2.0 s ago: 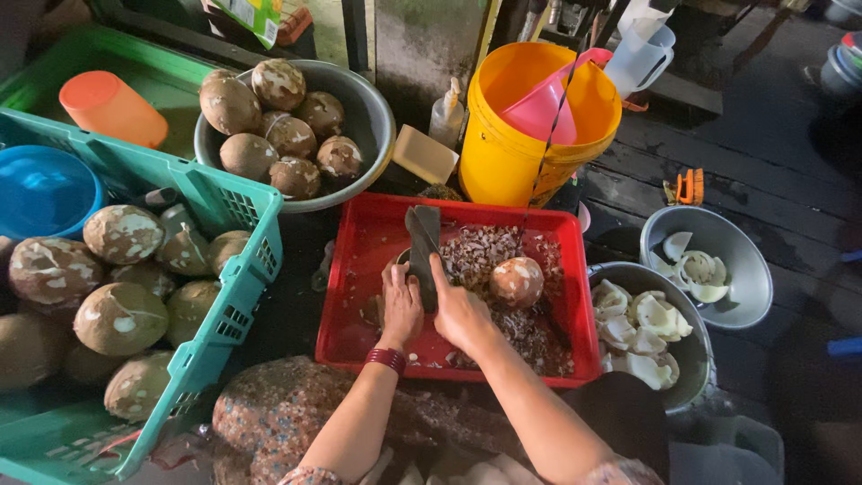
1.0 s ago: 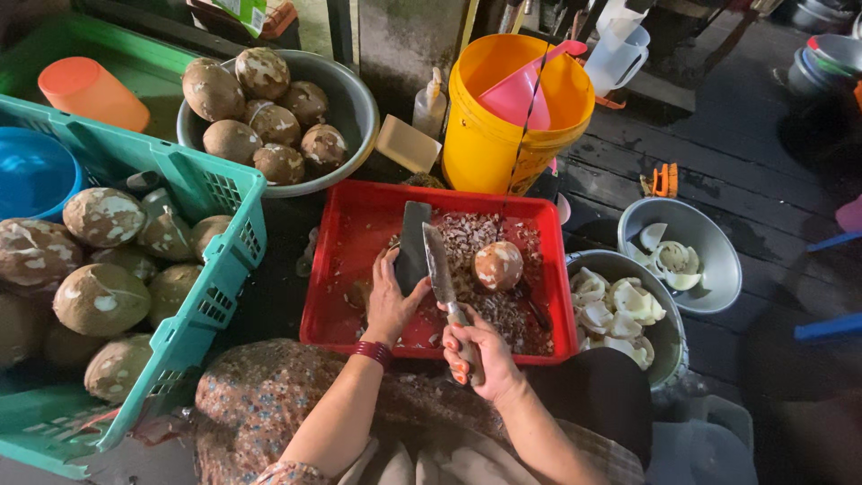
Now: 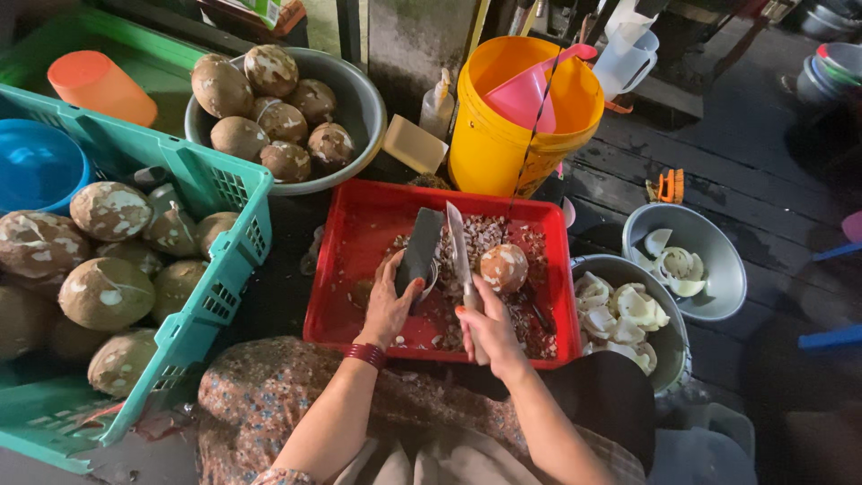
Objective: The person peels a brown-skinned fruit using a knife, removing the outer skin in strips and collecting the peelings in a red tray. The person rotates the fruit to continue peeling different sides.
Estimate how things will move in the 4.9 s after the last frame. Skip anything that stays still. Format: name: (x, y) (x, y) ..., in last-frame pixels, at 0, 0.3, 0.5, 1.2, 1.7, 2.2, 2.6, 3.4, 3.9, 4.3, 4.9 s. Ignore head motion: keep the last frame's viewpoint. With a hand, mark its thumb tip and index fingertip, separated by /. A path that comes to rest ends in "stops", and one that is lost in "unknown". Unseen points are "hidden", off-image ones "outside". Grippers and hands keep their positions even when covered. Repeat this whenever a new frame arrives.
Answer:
kitchen knife: (462, 264) (439, 272) (437, 269) (434, 254) (422, 242) (422, 244) (423, 229) (427, 278) (427, 279) (426, 274) (432, 285)
right hand: (461, 312)/(467, 275) (464, 347)/(453, 289) (455, 330)/(449, 271) (450, 313)/(444, 259) (448, 309)/(434, 251) (451, 314)/(435, 258) (449, 300)/(435, 243) (448, 345)/(437, 284) (450, 344)/(439, 284) (453, 346)/(438, 285) (458, 359)/(445, 297)

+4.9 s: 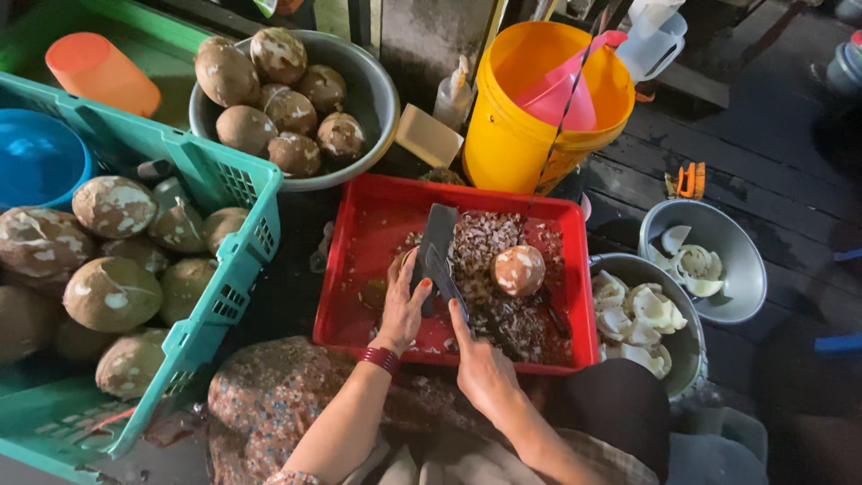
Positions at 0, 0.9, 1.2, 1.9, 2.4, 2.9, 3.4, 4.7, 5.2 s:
kitchen knife: (447, 284) (444, 263) (435, 240) (490, 299) (466, 304) (466, 296) (464, 294) (450, 243) (449, 244)
right hand: (472, 360)/(461, 296) (463, 324)/(454, 261) (454, 313)/(449, 249) (496, 353)/(486, 327) (479, 337)/(474, 333) (480, 326)/(473, 340) (478, 321)/(471, 334) (462, 262)/(459, 279) (462, 260)/(456, 279)

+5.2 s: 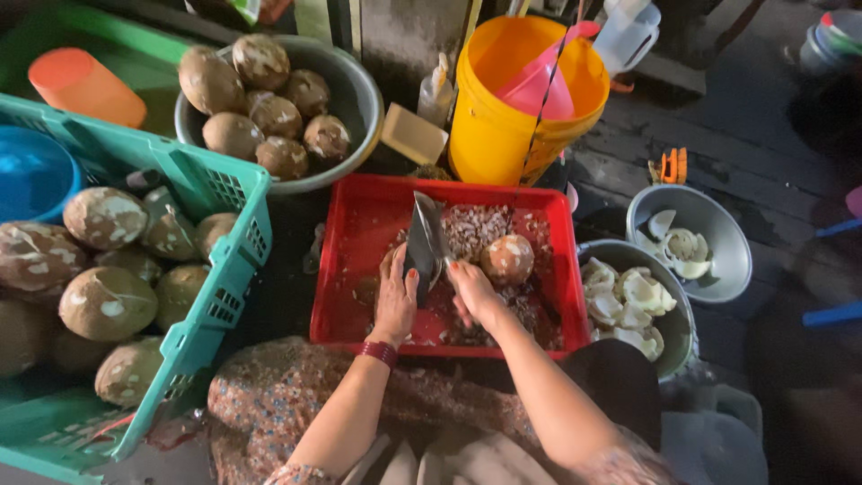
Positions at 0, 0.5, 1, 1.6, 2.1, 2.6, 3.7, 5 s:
kitchen knife: (436, 240) (437, 251) (465, 297) (444, 276) (439, 276) (434, 274) (443, 248) (509, 247)
dark gray whetstone: (420, 251) (419, 252) (421, 251) (421, 251) (419, 251) (419, 250) (419, 250) (301, 244)
left hand: (416, 266)/(406, 239) (414, 267)/(403, 240) (415, 269)/(405, 243) (415, 271)/(404, 244) (414, 271)/(404, 243) (414, 267)/(403, 240) (414, 269)/(403, 242) (314, 273)/(283, 259)
right hand: (450, 255)/(446, 275) (451, 269)/(447, 291) (480, 329)/(477, 331) (472, 337)/(459, 286) (465, 345)/(455, 287) (464, 337)/(453, 289) (451, 274)/(453, 261) (500, 293)/(500, 284)

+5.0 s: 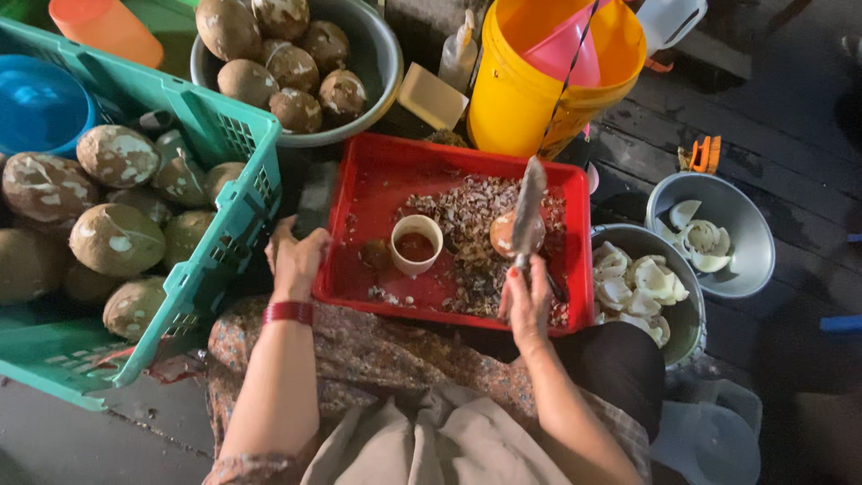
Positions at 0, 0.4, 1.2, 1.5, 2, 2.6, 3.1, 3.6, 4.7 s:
kitchen knife: (527, 222) (592, 223) (499, 202) (456, 185) (486, 212) (449, 227) (430, 242) (424, 246) (423, 239)
small brown-skinned coconut piece: (374, 253) (374, 253) (367, 225) (416, 211) (422, 230) (437, 228) stops
left hand: (326, 233)/(296, 217) (317, 241)/(291, 206) (385, 210)/(382, 198) (413, 221)/(416, 193) (423, 237)/(423, 216) (431, 237)/(438, 213) (422, 242)/(430, 219) stops
right hand: (513, 269)/(514, 261) (564, 264)/(569, 250) (496, 222)/(494, 213) (466, 210)/(461, 187) (482, 249)/(483, 219) (453, 252)/(460, 207) (437, 258)/(455, 213) (433, 262)/(452, 214) (428, 253)/(447, 226)

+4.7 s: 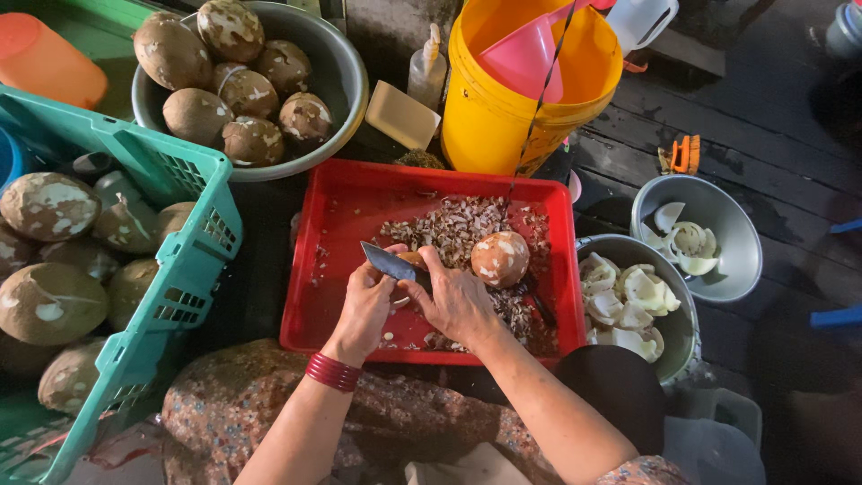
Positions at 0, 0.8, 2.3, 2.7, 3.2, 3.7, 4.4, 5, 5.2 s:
kitchen knife: (397, 267) (399, 264) (427, 245) (412, 260) (416, 254) (411, 276) (408, 276) (404, 272) (407, 263)
left hand: (394, 267)/(402, 250) (398, 267)/(407, 252) (397, 260)/(402, 243) (401, 266)/(405, 253) (408, 268)/(405, 235) (396, 260)/(407, 240) (408, 272)/(410, 251) (404, 280)/(414, 255) (416, 275)/(420, 257)
right hand: (402, 282)/(422, 251) (403, 281)/(427, 266) (434, 265)/(437, 234) (413, 278)/(431, 252) (422, 274)/(424, 279) (414, 301)/(424, 229) (412, 296)/(429, 244) (402, 287)/(425, 249) (410, 282)/(428, 261)

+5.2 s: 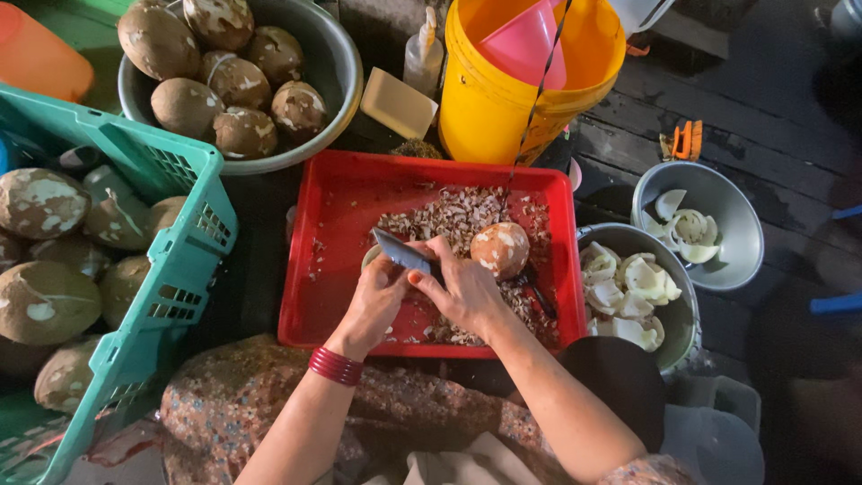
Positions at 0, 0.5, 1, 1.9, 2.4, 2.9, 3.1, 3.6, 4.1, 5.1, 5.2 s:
kitchen knife: (407, 256) (421, 241) (412, 246) (427, 236) (424, 236) (410, 265) (409, 262) stops
left hand: (416, 268)/(420, 250) (418, 266)/(421, 255) (418, 273)/(422, 252) (408, 259)/(410, 248) (417, 267)/(420, 252) (393, 251)/(399, 235) (399, 259)/(405, 234) (409, 270)/(415, 250) (405, 260)/(410, 237) (396, 273)/(408, 244) (407, 275)/(416, 251)
right hand: (411, 275)/(429, 254) (424, 259)/(431, 262) (425, 257)/(427, 260) (439, 259)/(443, 238) (427, 249)/(438, 256) (414, 287)/(429, 217) (414, 284)/(427, 220) (407, 280)/(420, 251) (411, 280)/(429, 224) (407, 280)/(424, 238) (407, 278)/(422, 247)

